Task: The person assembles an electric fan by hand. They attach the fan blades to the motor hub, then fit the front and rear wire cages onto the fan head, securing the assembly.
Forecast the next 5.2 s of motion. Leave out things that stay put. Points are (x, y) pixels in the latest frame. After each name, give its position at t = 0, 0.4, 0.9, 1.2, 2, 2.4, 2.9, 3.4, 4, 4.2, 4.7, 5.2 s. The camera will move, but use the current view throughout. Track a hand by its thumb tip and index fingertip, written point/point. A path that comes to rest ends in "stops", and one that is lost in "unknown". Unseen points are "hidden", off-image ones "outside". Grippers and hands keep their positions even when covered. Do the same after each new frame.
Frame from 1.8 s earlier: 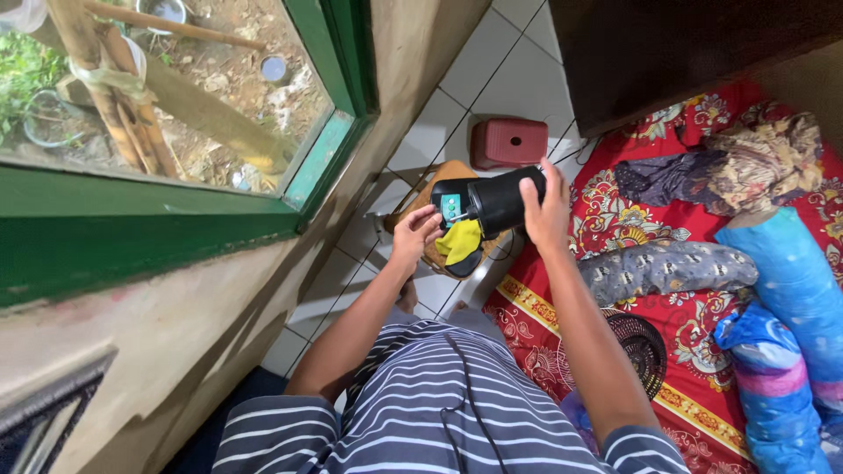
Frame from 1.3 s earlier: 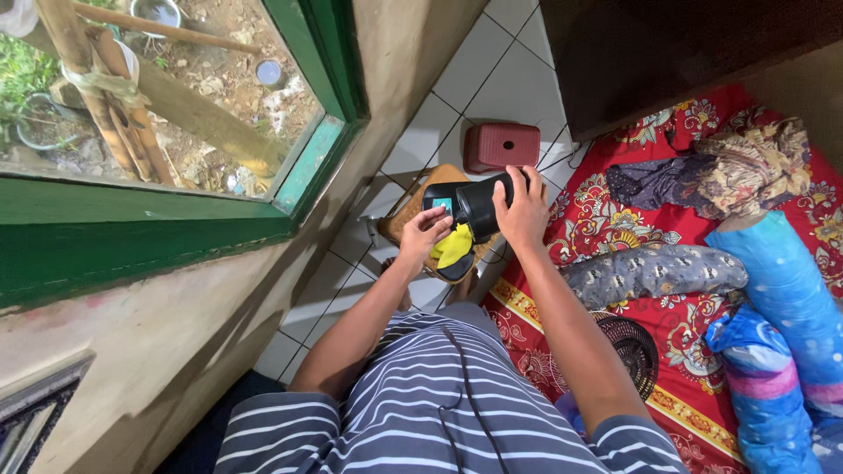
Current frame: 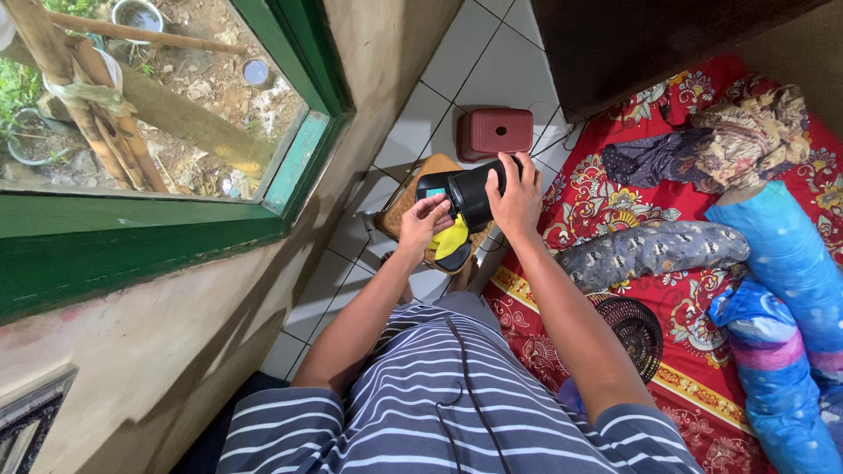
black fan body with motor housing: (477, 194) (475, 194) (476, 194) (476, 194) (481, 194) (484, 191) (491, 175) (493, 180) (451, 192) stops
black plastic locking nut: hidden hidden hidden hidden (419, 218) (404, 220) (410, 213) (413, 212) (395, 232) stops
left hand: (445, 204)/(444, 198) (451, 213)/(441, 191) (445, 205)/(447, 207) (444, 205)/(447, 207) (412, 209)/(420, 213) (411, 227)/(401, 220) (417, 222)/(406, 209) (419, 220)/(407, 208) (518, 309)/(514, 302) (559, 332)/(554, 327) (567, 364)/(560, 358) (550, 363)/(542, 356)
right hand: (492, 174)/(502, 154) (492, 174)/(502, 154) (491, 175)/(503, 156) (492, 176)/(503, 157) (495, 174)/(506, 154) (497, 173)/(508, 154) (504, 159)/(512, 138) (506, 165)/(516, 145) (567, 312)/(581, 293) (576, 357)/(581, 344) (555, 383)/(556, 382) (572, 402)/(565, 396)

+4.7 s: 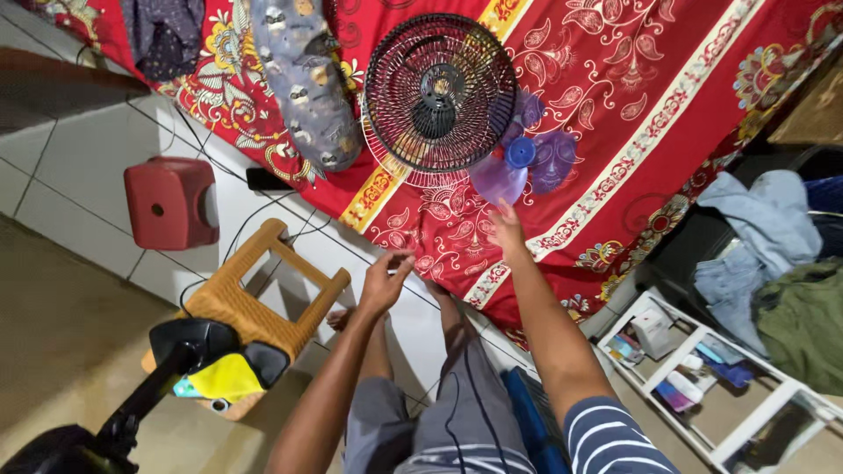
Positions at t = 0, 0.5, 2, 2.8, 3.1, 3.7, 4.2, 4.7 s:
blue three-blade fan propeller: (520, 153) (520, 153) (10, 365) (268, 229) (391, 219) (468, 152) (471, 182) (468, 176)
left hand: (413, 260)/(411, 253) (414, 267)/(410, 261) outside (205, 421)/(221, 407) (265, 364)/(276, 354) (332, 303)/(337, 287) (336, 318)/(338, 307) (230, 349)/(218, 350)
right hand: (489, 213)/(499, 198) (535, 190)/(531, 185) outside (286, 326)/(275, 315) (394, 293)/(388, 281) (453, 234)/(472, 210) (441, 254)/(443, 231) (212, 329)/(207, 314)

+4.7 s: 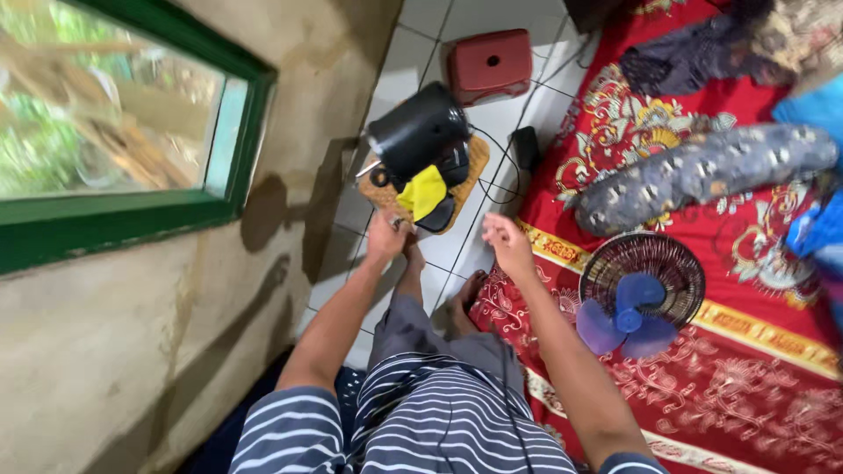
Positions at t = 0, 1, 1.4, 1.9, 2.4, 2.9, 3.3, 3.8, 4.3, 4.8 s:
black fan body with motor housing: (416, 132) (433, 144) (433, 147) (444, 161) (437, 162) (443, 162) stops
black plastic locking nut: (379, 176) (360, 169) (351, 180) (384, 194) (397, 197) (392, 193) (387, 190) stops
left hand: (406, 223)/(392, 211) (378, 184)/(363, 175) (366, 187)/(372, 178) (394, 193)/(398, 184) (397, 191)/(398, 181) (408, 200)/(397, 173) (402, 189)/(398, 167) (392, 178)/(383, 157) (410, 195)/(400, 167) (408, 193)/(398, 162)
right hand: (491, 228)/(489, 215) (402, 117)/(398, 93) (402, 131)/(397, 104) (418, 158)/(411, 133) (424, 173)/(420, 145) (418, 168)/(415, 143) (416, 165)/(412, 138) (421, 163)/(417, 136) stops

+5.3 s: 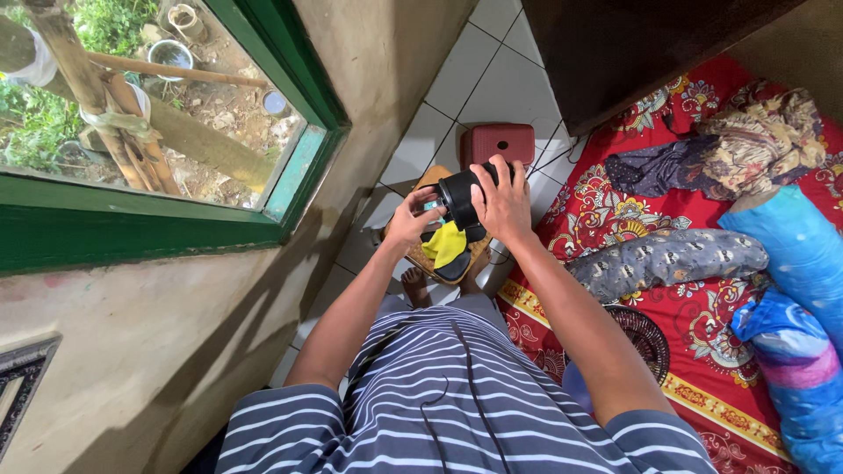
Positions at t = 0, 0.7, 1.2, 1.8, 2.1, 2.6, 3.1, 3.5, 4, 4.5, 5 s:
left hand: (439, 210)/(432, 192) (433, 197)/(438, 208) (439, 200)/(441, 208) (446, 212)/(443, 197) (435, 198)/(440, 212) (436, 198)/(440, 212) (439, 199)/(441, 208) (439, 199)/(440, 205) (438, 199)/(440, 208) (438, 199)/(444, 210) (429, 195)/(438, 205)

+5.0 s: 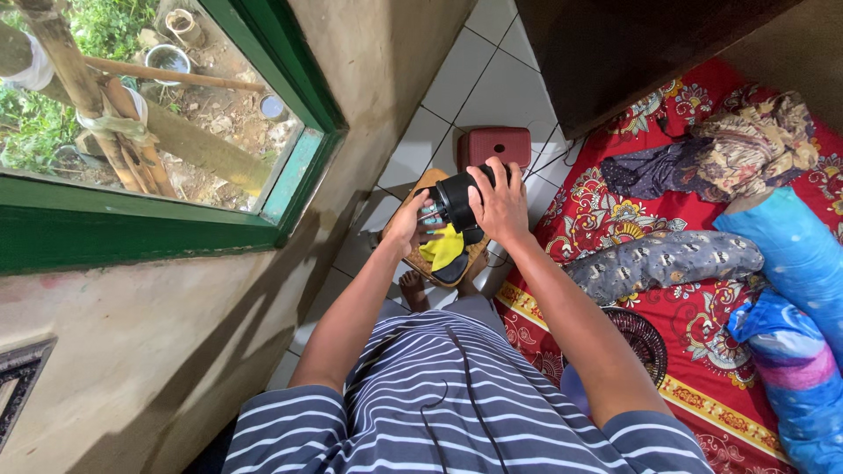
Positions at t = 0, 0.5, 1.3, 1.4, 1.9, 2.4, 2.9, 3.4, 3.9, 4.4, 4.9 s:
left hand: (424, 195)/(434, 205) (442, 217)/(437, 195) (425, 198)/(436, 213) (431, 197)/(439, 219) (441, 213)/(436, 205) (432, 197)/(440, 216) (436, 203)/(437, 214) (436, 198)/(440, 226) (438, 210)/(440, 214) (443, 223)/(429, 212) (444, 228)/(429, 208)

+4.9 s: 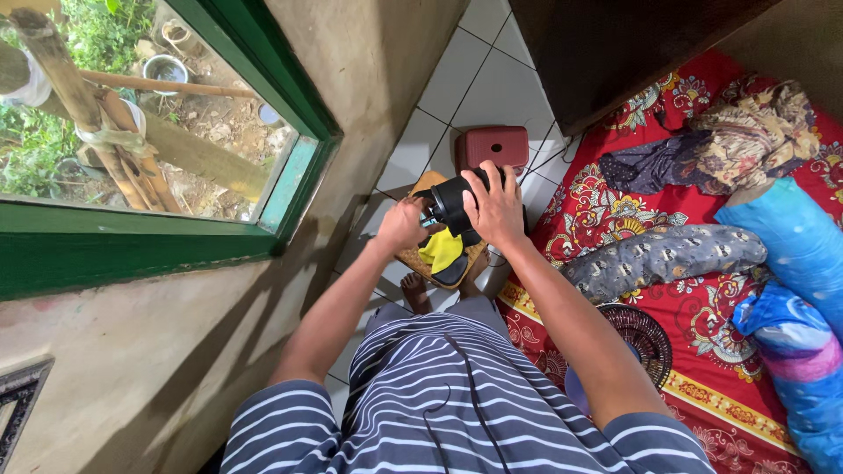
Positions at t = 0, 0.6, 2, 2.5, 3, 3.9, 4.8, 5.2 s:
left hand: (442, 230)/(427, 210) (443, 228)/(435, 225) (441, 221)/(434, 215) (444, 222)/(428, 217) (441, 224)/(425, 202) (441, 220)/(433, 215) (433, 204)/(438, 217) (436, 206)/(439, 216)

